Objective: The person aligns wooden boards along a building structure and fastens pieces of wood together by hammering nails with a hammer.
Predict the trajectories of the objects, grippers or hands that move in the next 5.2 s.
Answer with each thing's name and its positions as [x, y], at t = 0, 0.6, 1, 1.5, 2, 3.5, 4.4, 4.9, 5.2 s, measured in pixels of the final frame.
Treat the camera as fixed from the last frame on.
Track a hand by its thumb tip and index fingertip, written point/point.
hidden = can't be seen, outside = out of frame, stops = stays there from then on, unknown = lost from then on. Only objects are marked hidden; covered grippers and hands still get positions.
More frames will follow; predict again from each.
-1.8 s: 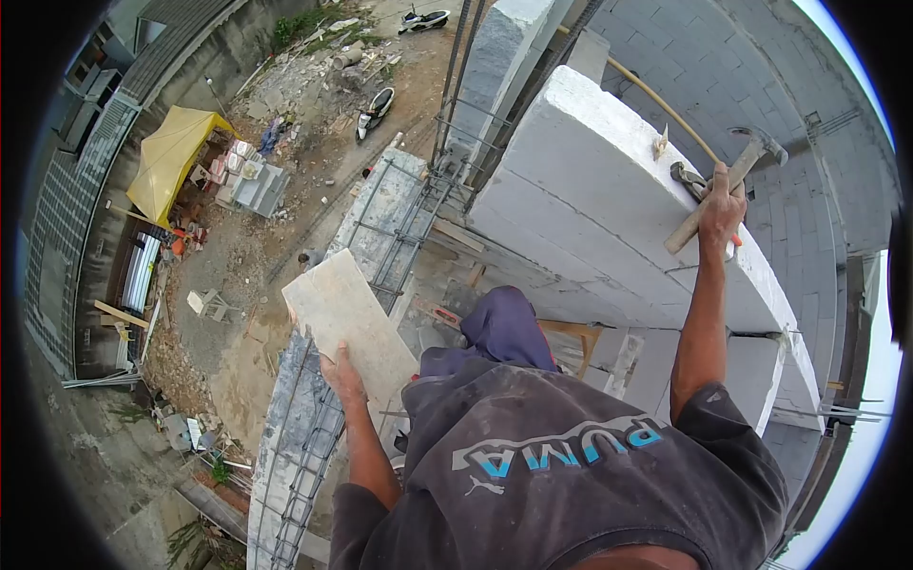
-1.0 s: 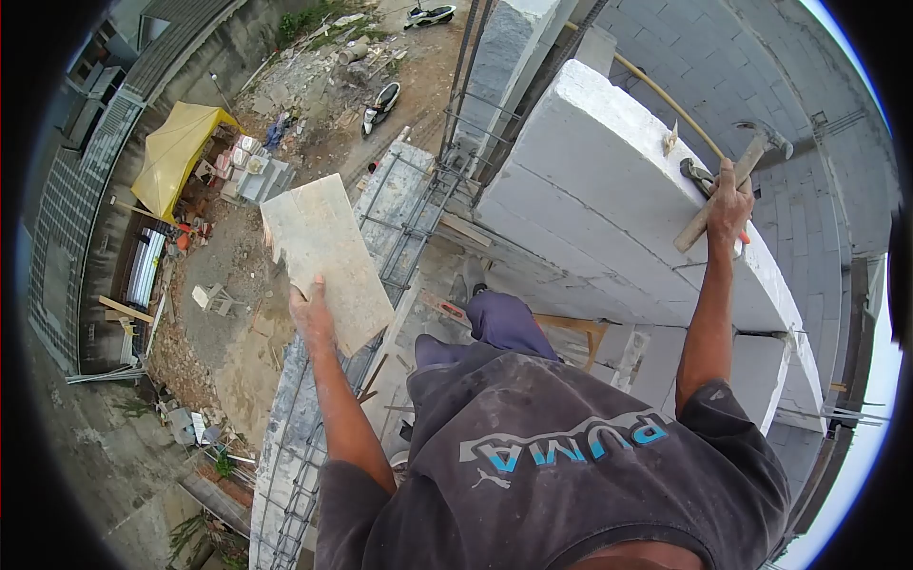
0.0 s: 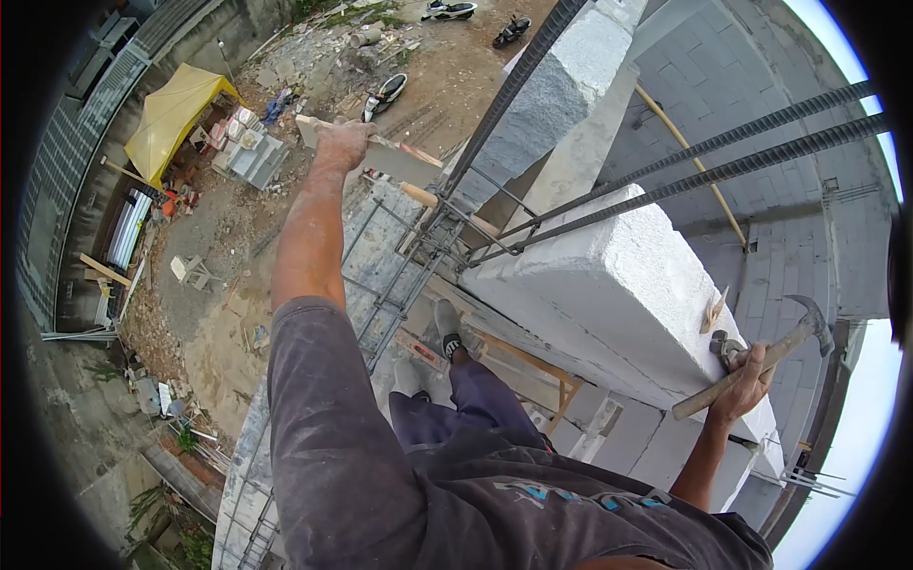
pale rectangular wooden board: [374, 152] [401, 167] [399, 165] [395, 162] stops
left hand: [361, 144]/[372, 135] [388, 157]/[401, 154] [387, 160]/[398, 157] [389, 153]/[397, 152] [385, 161]/[396, 157] [403, 161]/[406, 155] [408, 155]/[389, 165] [416, 161]/[414, 162] [416, 168]/[415, 169]

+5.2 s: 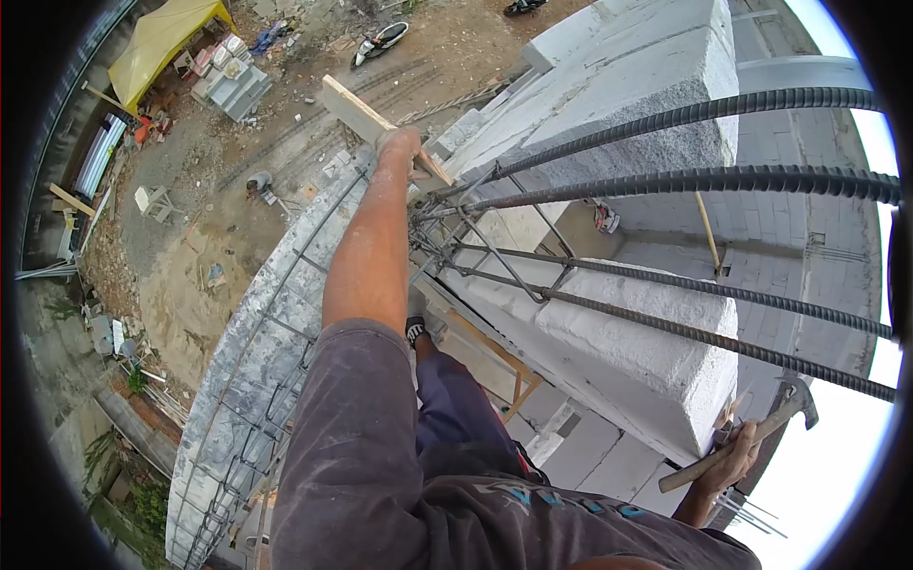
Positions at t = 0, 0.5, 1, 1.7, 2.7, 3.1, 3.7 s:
claw hammer with wooden handle: [743, 442] [742, 443] [743, 440] [733, 463] [728, 487] [731, 489] [728, 480]
left hand: [415, 138]/[412, 138] [422, 123]/[403, 136] [341, 76]/[322, 104] [316, 97]/[329, 110] [326, 98]/[332, 101] [327, 99]/[333, 100] [330, 96]/[322, 100]
right hand: [754, 428]/[741, 427] [757, 428]/[744, 424] [756, 429]/[743, 426] [756, 442]/[758, 427] [774, 451]/[778, 435] [778, 455]/[784, 439] [766, 456]/[773, 437]

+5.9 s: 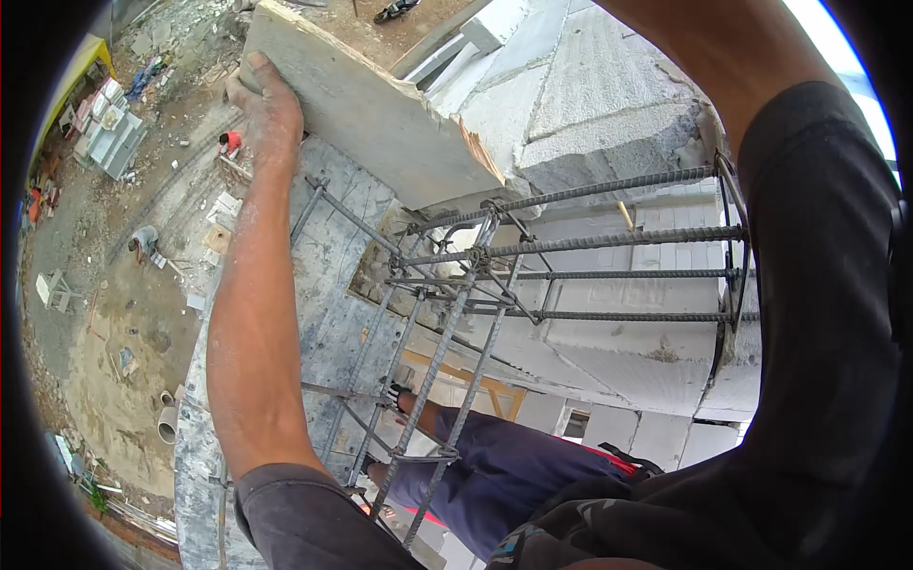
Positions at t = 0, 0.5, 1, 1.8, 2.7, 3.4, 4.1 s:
pale rectangular wooden board: [374, 117] [368, 113] [356, 114] [323, 176] [318, 182] [321, 179] [331, 165]
claw hammer with wooden handle: hidden [431, 87] [412, 112] [388, 124] [379, 130] [379, 132] [442, 82]
left hand: [257, 51]/[240, 77] [257, 52]/[231, 76] [256, 52]/[244, 70] [239, 122]/[279, 112] [239, 121]/[279, 112] [236, 126]/[283, 109] [270, 109]/[287, 118]
right hand: [337, 9]/[357, 7] [390, 102]/[400, 104] [380, 122]/[390, 119] [369, 125]/[380, 140] [362, 132]/[369, 146] [367, 133]/[372, 146] [422, 83]/[425, 96]

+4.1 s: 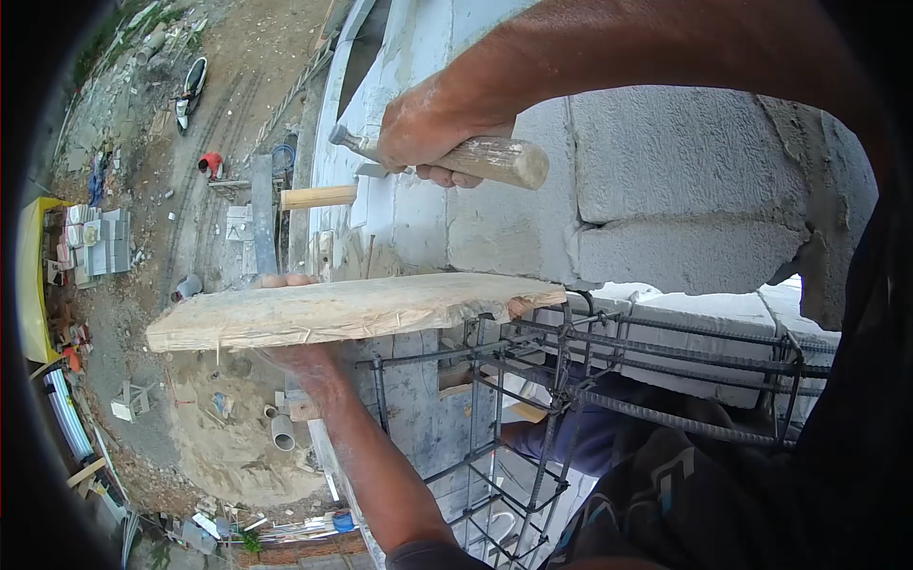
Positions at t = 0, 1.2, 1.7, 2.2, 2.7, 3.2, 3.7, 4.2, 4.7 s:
claw hammer with wooden handle: [425, 152] [391, 194] [358, 212] [425, 133] [462, 107] [477, 142] [502, 225] [516, 209] [528, 146]
left hand: [252, 303]/[273, 286] [240, 317]/[262, 290] [233, 322]/[263, 291] [240, 309]/[261, 285] [240, 310]/[263, 288] [236, 310]/[257, 290] [291, 275]/[290, 295] [260, 284]/[274, 291] [260, 295]/[279, 293]
right hand: [402, 174]/[412, 181] [372, 225]/[393, 222] [389, 247]/[380, 249] [402, 157]/[409, 145] [427, 107]/[432, 122] [445, 119]/[447, 117] [466, 210]/[489, 245] [477, 201]/[497, 230] [482, 136]/[501, 174]

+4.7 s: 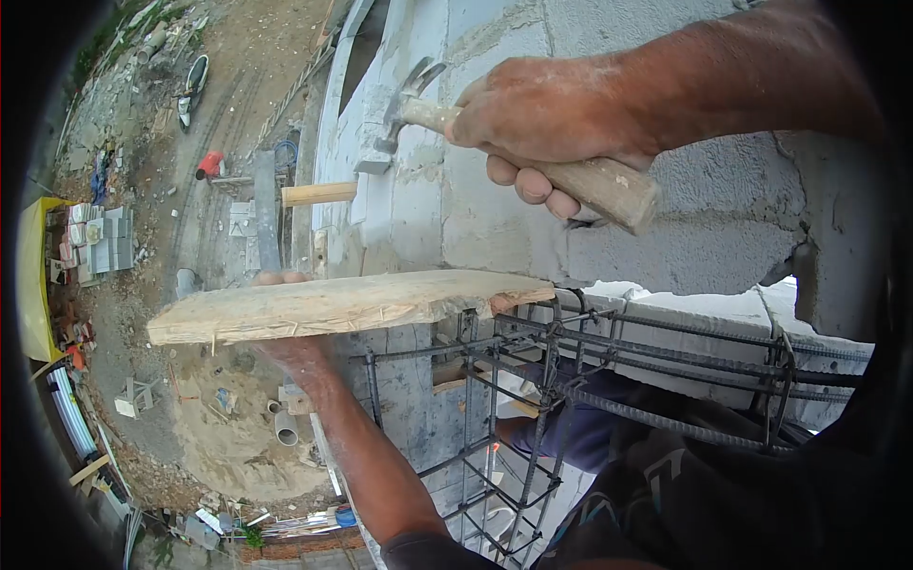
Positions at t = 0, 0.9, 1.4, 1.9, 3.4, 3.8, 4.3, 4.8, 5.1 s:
pale rectangular wooden board: [351, 305] [348, 297] [341, 287] stops
claw hammer with wooden handle: [511, 145] [485, 130] [476, 143] hidden [517, 501] [491, 475] [511, 522] [499, 517] [484, 534]
left hand: [257, 292]/[276, 290] [236, 286]/[272, 278] [206, 315]/[208, 286] [201, 318]/[188, 292] outside outside outside stops
right hand: [465, 137]/[485, 174] [450, 121]/[472, 140] [442, 148]/[465, 156] [232, 181]/[289, 154] [510, 517]/[499, 499] [488, 487]/[476, 470] [521, 532]/[515, 506] [516, 525]/[506, 503] [505, 535]/[491, 518]

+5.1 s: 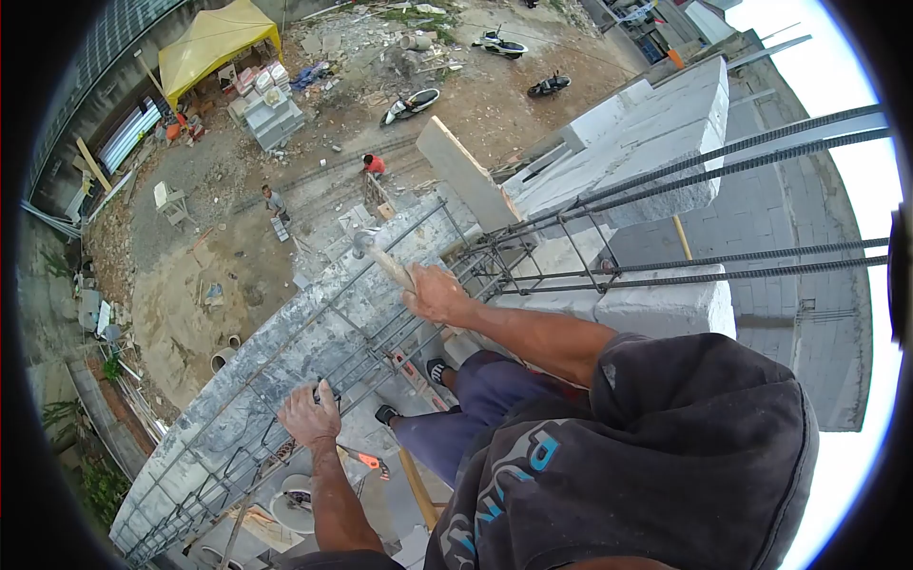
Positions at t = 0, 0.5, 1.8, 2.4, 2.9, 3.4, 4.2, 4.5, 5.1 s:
pale rectangular wooden board: [468, 174] [471, 181] [470, 177] [473, 175] [473, 171] [474, 172] [479, 170] [484, 129] [330, 307]
claw hammer with wooden handle: [404, 278] [431, 149] [446, 154] [438, 164] [460, 164] [465, 171] [469, 171] [472, 135] [383, 267]
right hand: [408, 293]/[416, 277] [440, 145]/[437, 142] [452, 161]/[453, 160] [454, 166]/[454, 163] [469, 173]/[469, 169] [474, 181]/[473, 177] [477, 175]/[477, 175] [478, 133]/[479, 132] [381, 317]/[372, 308]

